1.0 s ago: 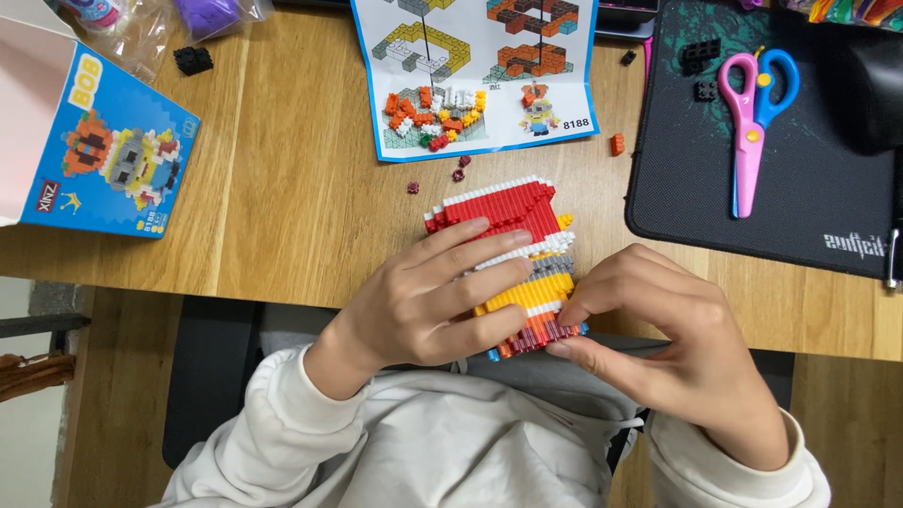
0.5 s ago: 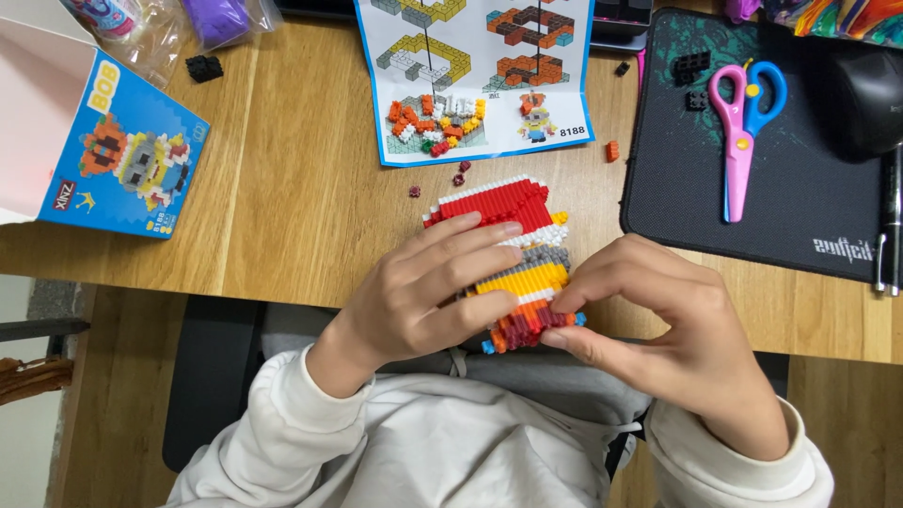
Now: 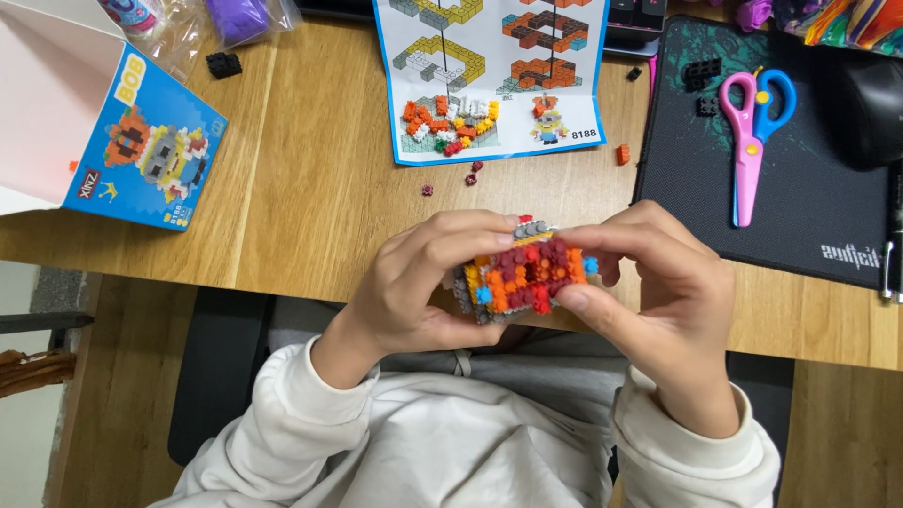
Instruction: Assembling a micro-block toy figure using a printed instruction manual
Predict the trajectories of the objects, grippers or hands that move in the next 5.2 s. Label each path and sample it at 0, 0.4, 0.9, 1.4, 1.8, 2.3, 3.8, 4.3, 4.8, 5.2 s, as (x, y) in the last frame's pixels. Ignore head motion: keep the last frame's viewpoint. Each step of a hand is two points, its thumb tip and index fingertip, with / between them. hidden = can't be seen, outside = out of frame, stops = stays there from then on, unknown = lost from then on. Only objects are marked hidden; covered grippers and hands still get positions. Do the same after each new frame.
multicolored micro-block toy figure: (522, 274) (517, 272) (517, 269) (522, 270) (463, 250) (263, 44) (270, 56) stops
left hand: (520, 318)/(500, 240) (522, 304)/(501, 226) (521, 312)/(501, 221) (521, 315)/(500, 228) (459, 294)/(424, 192) (268, 65)/outside (435, 196)/(436, 170) (433, 197)/(433, 178) (423, 200)/(432, 152) (415, 204)/(426, 150)
right hand: (560, 288)/(569, 236) (558, 214)/(553, 228) (539, 219)/(566, 230) (625, 191)/(578, 206) (660, 214)/(631, 213) (656, 197)/(637, 199) unknown

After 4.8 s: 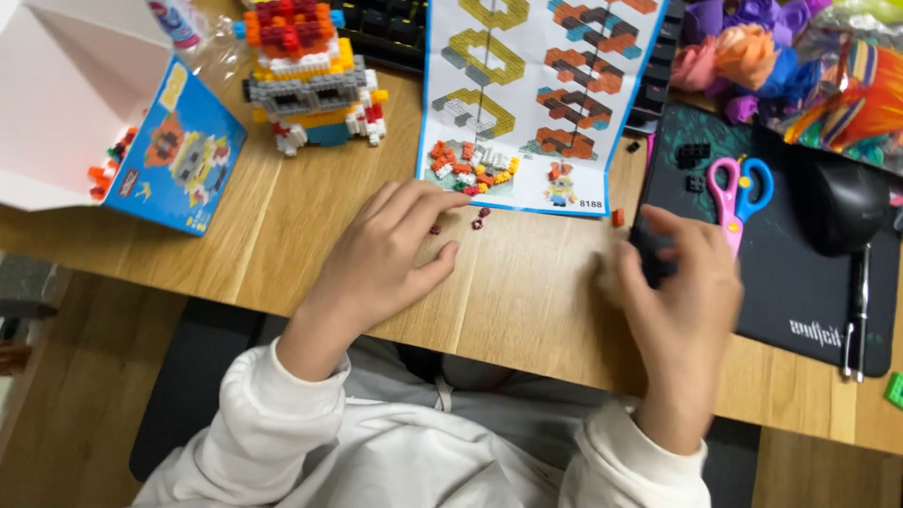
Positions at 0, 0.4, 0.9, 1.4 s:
small orange brick: (617, 217) (622, 220) (471, 251) (467, 242)
left hand: (447, 246)/(464, 204) (441, 250)/(460, 202) (460, 259)/(466, 230) (462, 248)/(461, 235)
right hand: (630, 250)/(645, 216) (630, 224)/(632, 220) (482, 259)/(483, 248) (507, 214)/(493, 180)

